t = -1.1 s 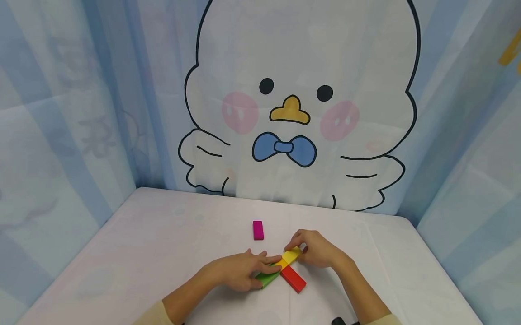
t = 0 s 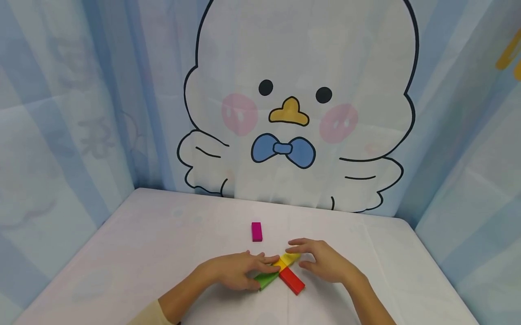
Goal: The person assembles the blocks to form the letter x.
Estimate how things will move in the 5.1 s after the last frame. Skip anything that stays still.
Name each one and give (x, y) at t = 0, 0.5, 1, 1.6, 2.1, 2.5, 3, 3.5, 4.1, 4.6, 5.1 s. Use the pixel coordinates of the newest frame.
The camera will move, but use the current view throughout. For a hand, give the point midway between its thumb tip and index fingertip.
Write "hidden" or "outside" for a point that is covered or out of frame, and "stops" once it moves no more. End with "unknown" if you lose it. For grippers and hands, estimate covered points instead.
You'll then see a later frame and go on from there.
right hand: (293, 257) (292, 263) (292, 267) (291, 270) stops

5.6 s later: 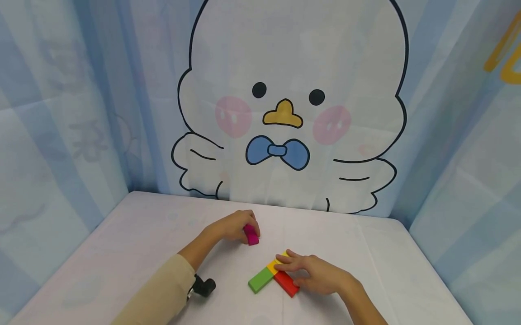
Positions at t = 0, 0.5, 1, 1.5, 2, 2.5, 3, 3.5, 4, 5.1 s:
magenta rectangular block: (252, 235) (251, 235) (252, 238) (254, 243) (257, 245) (259, 248) (262, 253) stops
left hand: (256, 238) (257, 239) (257, 242) (260, 246) (263, 249) (264, 251) (267, 254) (269, 257) stops

